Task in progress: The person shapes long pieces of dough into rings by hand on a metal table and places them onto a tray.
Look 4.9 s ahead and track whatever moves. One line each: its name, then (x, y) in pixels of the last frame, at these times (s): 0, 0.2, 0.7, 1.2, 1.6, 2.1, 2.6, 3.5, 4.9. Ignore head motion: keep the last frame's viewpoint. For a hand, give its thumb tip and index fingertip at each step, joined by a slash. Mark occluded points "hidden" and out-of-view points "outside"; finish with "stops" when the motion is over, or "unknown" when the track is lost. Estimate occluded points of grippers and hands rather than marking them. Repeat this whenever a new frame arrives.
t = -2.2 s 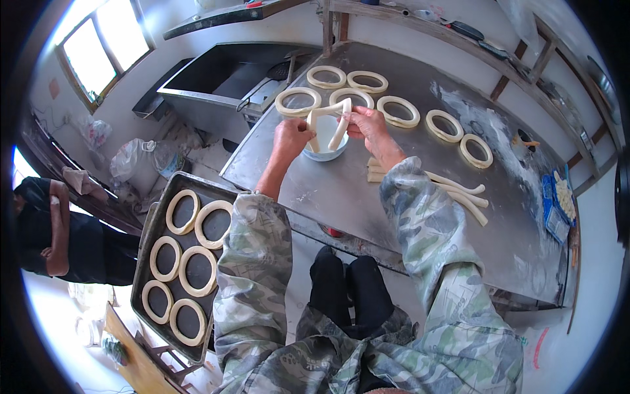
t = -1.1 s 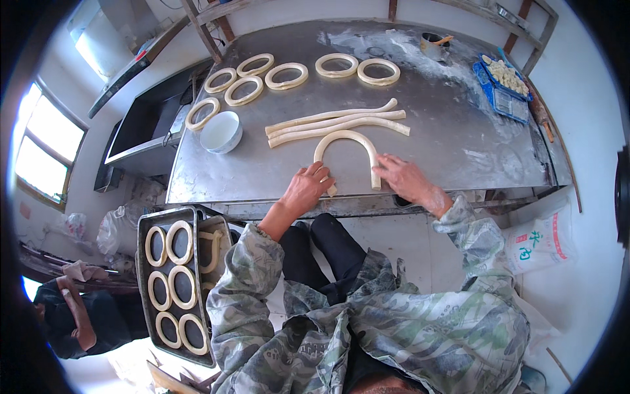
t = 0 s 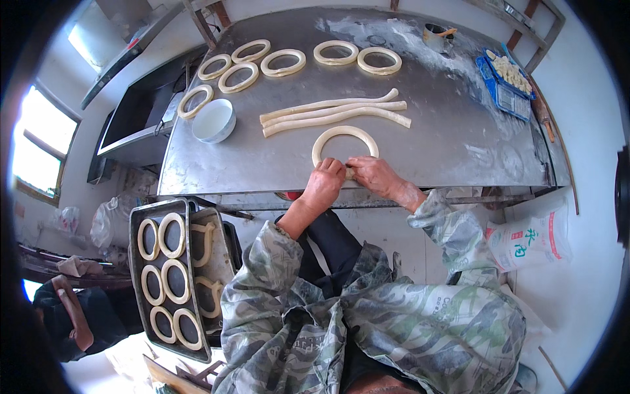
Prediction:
left hand: (340, 179)/(343, 173) (339, 177)/(342, 172) (341, 172)/(341, 169) (343, 171)/(342, 169) (342, 173)/(343, 173) (345, 170)/(346, 166) (351, 174)/(355, 169) (353, 176)/(354, 170) (342, 179)/(343, 174)
right hand: (353, 177)/(352, 170) (360, 176)/(358, 165) (358, 173)/(360, 171) (356, 170)/(357, 170) (355, 169)/(350, 166) (357, 169)/(349, 165) (363, 169)/(360, 164) (354, 170)/(350, 158) (353, 175)/(356, 177)

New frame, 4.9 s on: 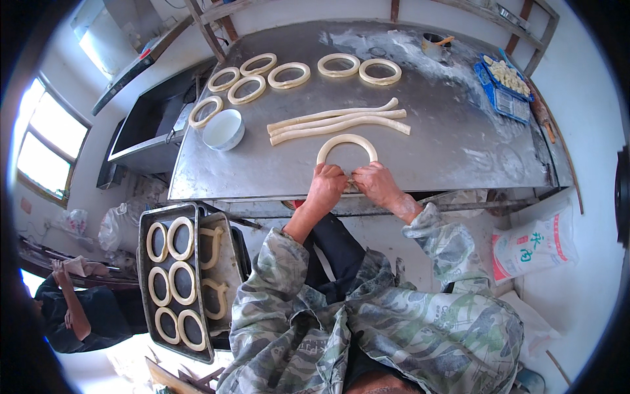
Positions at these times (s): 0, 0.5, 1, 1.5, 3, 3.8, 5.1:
long dough strip shaped into a ring: (346, 138) (346, 139) (346, 117) (348, 188) (354, 186) (350, 185) (349, 189)
left hand: (346, 186)/(346, 181) (327, 167)/(316, 160) (320, 146)/(317, 133) (326, 148)/(327, 143) (345, 149)/(343, 150) (341, 152)/(340, 149) (343, 155)/(341, 151)
right hand: (356, 182)/(359, 183) (362, 152)/(368, 147) (375, 125)/(371, 115) (354, 139)/(354, 131) (351, 145)/(344, 137) (343, 155)/(342, 137) (355, 155)/(347, 138)

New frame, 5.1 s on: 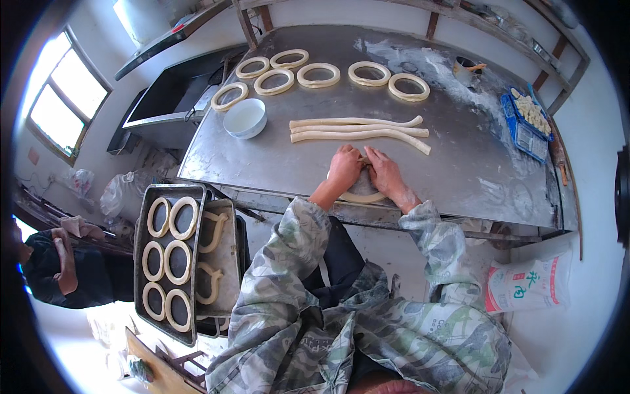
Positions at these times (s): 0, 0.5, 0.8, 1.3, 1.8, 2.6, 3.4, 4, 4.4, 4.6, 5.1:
long dough strip shaped into a ring: (360, 198) (357, 199) (358, 199) (357, 199) (359, 200) (356, 200) (372, 135) (370, 150) stops
left hand: (361, 163)/(359, 159) (356, 162)/(353, 160) (355, 162)/(353, 161) (352, 161)/(351, 160) (358, 162)/(358, 161) (354, 167)/(356, 156) (345, 176)/(351, 164) (356, 195)/(360, 190) (357, 196)/(360, 191) (359, 196)/(361, 190) (370, 196)/(371, 193)
right hand: (372, 166)/(367, 147) (361, 177)/(361, 156) (359, 178)/(360, 156) (357, 177)/(355, 159) (369, 170)/(367, 153) (368, 170)/(365, 153) (395, 179)/(392, 164) (372, 194)/(369, 189) (367, 193)/(365, 189) (369, 193)/(365, 188) (383, 195)/(379, 186)

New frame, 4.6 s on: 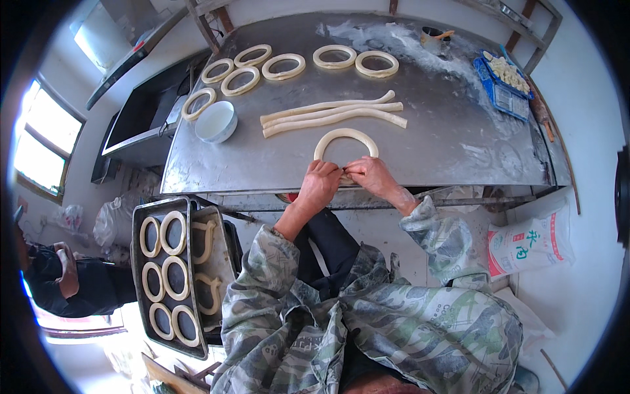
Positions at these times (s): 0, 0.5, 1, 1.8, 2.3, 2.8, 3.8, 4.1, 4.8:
long dough strip shaped into a ring: (346, 133) (345, 133) (347, 133) (345, 133) (325, 89) (306, 72) stops
long dough strip shaped into a ring: (335, 118) (335, 118) (335, 118) (335, 118) (335, 118) (328, 121) (338, 130) (335, 124) (312, 129)
left hand: (340, 180)/(342, 174) (352, 179)/(352, 176) (358, 176)/(358, 173) (321, 152)/(316, 148) (300, 99)/(304, 94) (296, 127)/(295, 118) (288, 158)/(284, 157) (298, 157)/(291, 159) (293, 145)/(295, 145)
right hand: (350, 176)/(346, 171) (365, 175)/(360, 168) (366, 173)/(362, 164) (365, 140)/(367, 138) (349, 90)/(342, 88) (357, 106)/(358, 97) (399, 148)/(400, 145) (366, 149)/(376, 145) (345, 134)/(339, 138)

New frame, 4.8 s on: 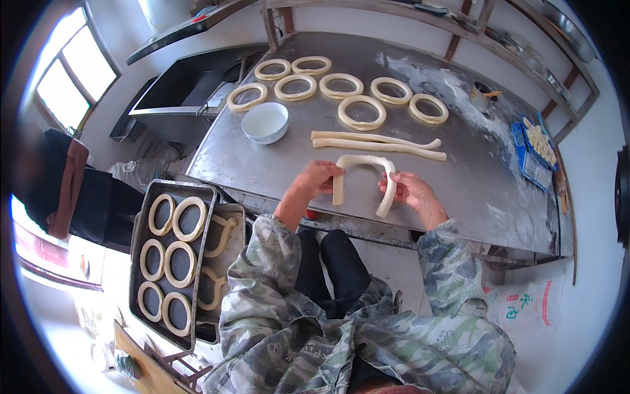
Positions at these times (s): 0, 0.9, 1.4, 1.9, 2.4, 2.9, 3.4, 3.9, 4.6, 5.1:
long dough strip shaped into a ring: (365, 160) (258, 93) (263, 89) (369, 160) (375, 160) stops
left hand: (341, 168)/(341, 169) (258, 124)/(253, 120) (258, 114)/(256, 112) (341, 184)/(337, 178) (340, 209)/(350, 204) (359, 208)/(364, 199) (361, 210)/(365, 201) (361, 206)/(365, 201) (363, 205)/(370, 196) (366, 206)/(367, 203)
right hand: (392, 171)/(385, 173) (274, 110)/(273, 105) (286, 97)/(284, 96) (394, 175)/(390, 176) (403, 203)/(395, 194) (386, 207)/(385, 200) (382, 210)/(379, 204) stops

